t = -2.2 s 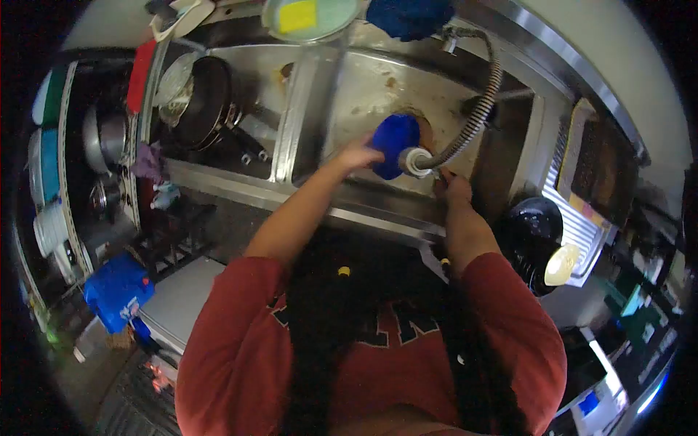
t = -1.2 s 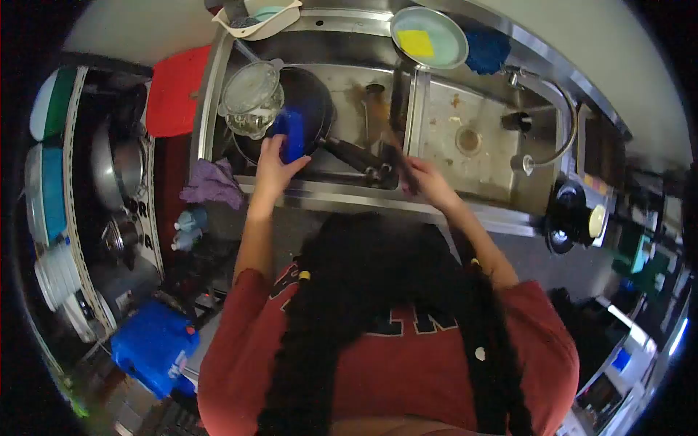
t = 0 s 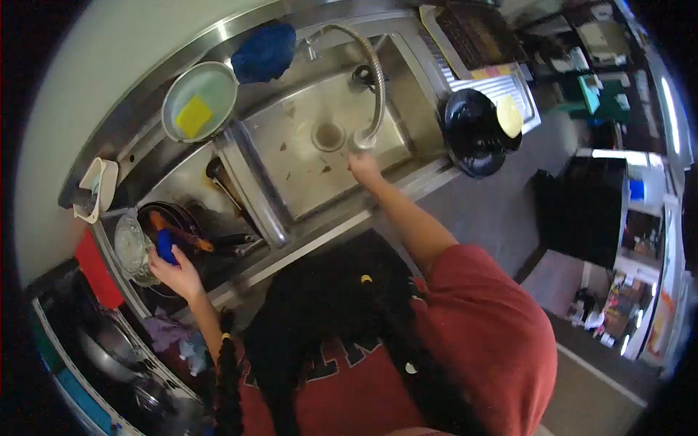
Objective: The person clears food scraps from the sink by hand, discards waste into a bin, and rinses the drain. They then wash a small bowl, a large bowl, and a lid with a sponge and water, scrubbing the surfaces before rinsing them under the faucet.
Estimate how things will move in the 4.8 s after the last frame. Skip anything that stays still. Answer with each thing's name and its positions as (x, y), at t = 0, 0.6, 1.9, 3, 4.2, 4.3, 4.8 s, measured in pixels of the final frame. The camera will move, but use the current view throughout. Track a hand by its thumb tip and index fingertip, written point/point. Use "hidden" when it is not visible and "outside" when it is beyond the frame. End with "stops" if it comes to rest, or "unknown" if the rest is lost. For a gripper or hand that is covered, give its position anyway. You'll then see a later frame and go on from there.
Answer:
left hand: (172, 243)/(154, 243) (277, 161)/(261, 143) (263, 172)/(248, 153) (260, 178)/(248, 160) stops
right hand: (348, 155)/(347, 156) (334, 130)/(332, 130) (302, 135)/(300, 134) (315, 141)/(314, 134) (310, 135)/(305, 133) (327, 137)/(322, 135) (330, 137)/(334, 133)

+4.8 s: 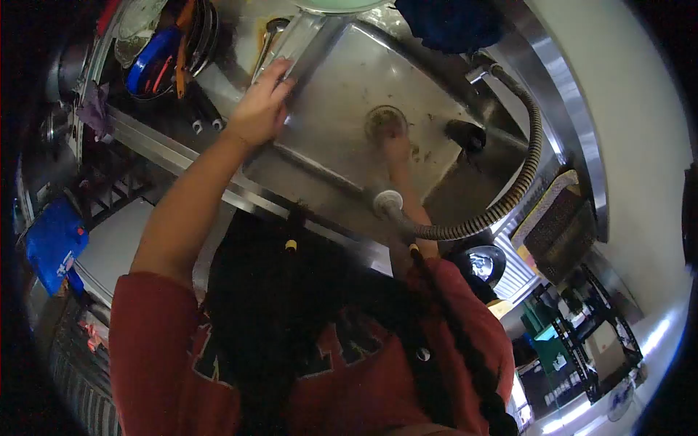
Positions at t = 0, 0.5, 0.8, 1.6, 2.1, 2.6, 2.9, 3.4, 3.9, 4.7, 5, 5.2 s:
left hand: (278, 98)/(294, 76) (282, 93)/(289, 75) (273, 103)/(278, 86) (276, 99)/(287, 79) (277, 102)/(292, 80) (276, 100)/(291, 78) (276, 100)/(288, 80) (275, 98)/(286, 81) (274, 98)/(285, 82) (270, 108)/(271, 91) (279, 108)/(281, 88) (280, 111)/(281, 93)
right hand: (386, 129)/(392, 130) (387, 154)/(395, 153) (360, 116)/(373, 107) (370, 119)/(374, 116) (412, 153)/(416, 153) (425, 147)/(422, 146) (415, 144)/(414, 145) (368, 125)/(377, 125) (357, 137)/(370, 136) (354, 142)/(366, 133) (375, 136)/(381, 131) (355, 187)/(365, 169)

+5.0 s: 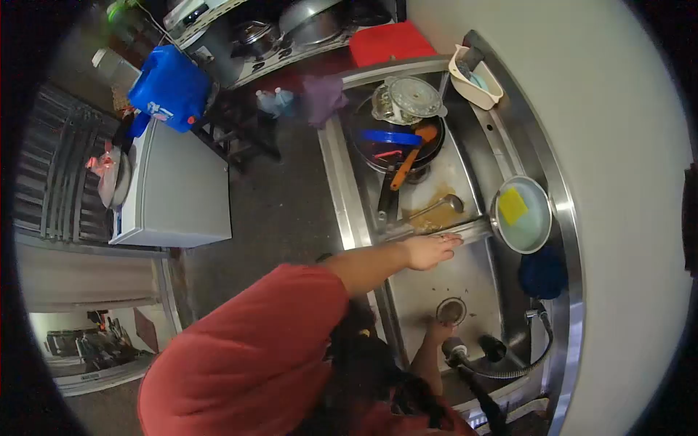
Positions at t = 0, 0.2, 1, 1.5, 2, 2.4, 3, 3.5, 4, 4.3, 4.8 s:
large round black pan: hidden hidden (116, 139) (116, 139) (116, 139) (112, 144) (107, 135) (79, 143) (113, 160) (176, 119) (244, 36)
left hand: (437, 260)/(447, 251) (437, 262)/(445, 253) (167, 231)/(166, 231) (108, 176)/(110, 175) (92, 178)/(93, 178) (108, 175)/(110, 175) (99, 163)/(98, 164) (58, 179)/(59, 177) (84, 175)/(88, 168) (145, 131)/(152, 124) (211, 69)/(216, 60)
right hand: (442, 313)/(446, 313) (412, 334)/(424, 328) (251, 216)/(256, 208) (177, 141)/(174, 135) (119, 127)/(118, 123) (126, 117)/(129, 114) (127, 107)/(131, 106) (107, 117)/(111, 116) (162, 154)/(165, 151) (224, 116)/(231, 119) (282, 25)/(288, 22)

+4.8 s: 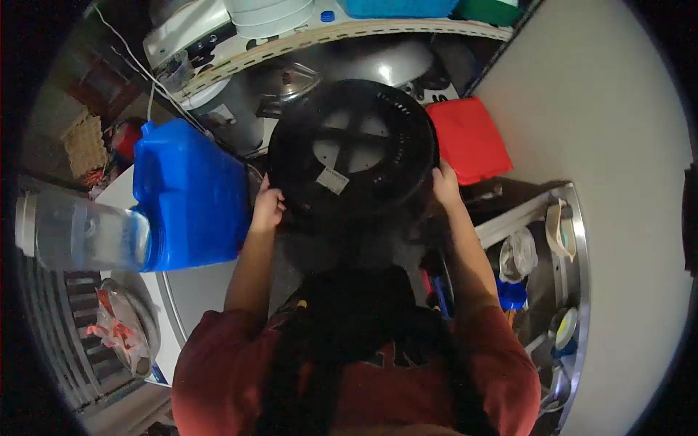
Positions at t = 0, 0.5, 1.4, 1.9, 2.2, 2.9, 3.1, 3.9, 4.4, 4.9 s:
large round black pan: (352, 149) (316, 79) hidden hidden hidden hidden hidden hidden hidden hidden
left hand: (280, 196)/(276, 168) (263, 117)/(256, 97) (238, 60)/(246, 59) (242, 58)/(250, 58) (275, 90)/(281, 91) (527, 279)/(540, 284) (526, 326)/(533, 331) (528, 372)/(530, 374) (528, 372)/(531, 369) (525, 368)/(528, 365)
right hand: (434, 165)/(433, 151) (381, 76)/(382, 68) (358, 40)/(358, 40) (349, 63)/(348, 61) (360, 157)/(360, 152) (473, 400)/(474, 402) (438, 425)/(447, 428) (503, 419)/(503, 418) (514, 381)/(513, 378) (508, 374)/(506, 373)

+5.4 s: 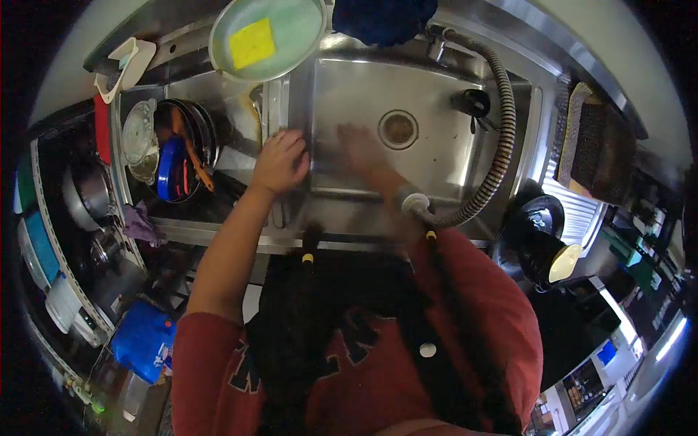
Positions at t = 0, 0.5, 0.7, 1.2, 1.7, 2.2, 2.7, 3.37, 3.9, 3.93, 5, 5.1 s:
metal drain strainer: (398, 129) (398, 129) (398, 129) (398, 129) (398, 129) (398, 129) (397, 127) (395, 128) (392, 143) (391, 148) (212, 181) (231, 157)
left hand: (304, 152)/(303, 141) (302, 154)/(302, 143) (302, 153)/(301, 143) (300, 151)/(299, 143) (300, 153)/(302, 144) (298, 154)/(299, 144) (299, 154)/(300, 144) (298, 154)/(300, 141) (295, 154)/(293, 144) (295, 155)/(294, 145) (169, 316)/(167, 314) (159, 304)/(158, 301)
right hand: (343, 145)/(340, 127) (415, 136)/(421, 131) (442, 129)/(445, 129) (449, 129)/(453, 130) (437, 100)/(443, 96) (391, 143)/(390, 136) (390, 142)/(392, 139) (388, 143)/(389, 138) (387, 151)/(390, 144) (385, 154)/(388, 146) (207, 202)/(212, 191) (226, 177)/(232, 167)

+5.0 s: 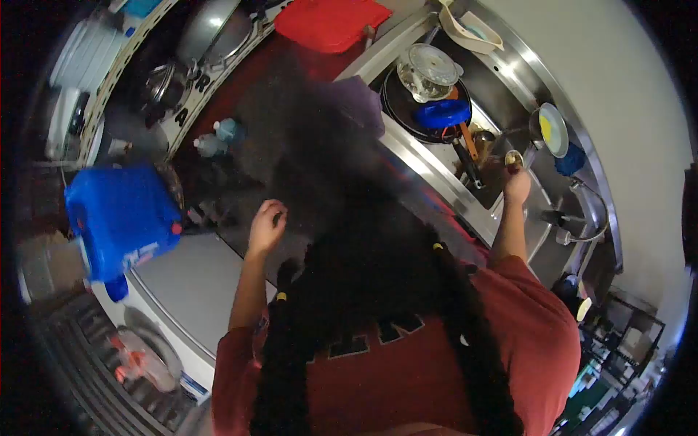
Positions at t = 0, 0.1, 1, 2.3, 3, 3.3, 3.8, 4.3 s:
metal drain strainer: (514, 160) (506, 158) (493, 135) outside (305, 32) (307, 31) outside (431, 54)
left hand: (283, 213)/(283, 208) (287, 187)/(288, 183) (220, 103)/(219, 100) outside (310, 38)/(310, 36) (311, 31)/(312, 23) outside (428, 34)/(448, 57)
right hand: (506, 165)/(513, 164) (500, 163)/(506, 163) (484, 132)/(491, 136) outside (329, 19)/(333, 19) (326, 24)/(330, 24) (327, 31)/(332, 26) (308, 286)/(313, 284)

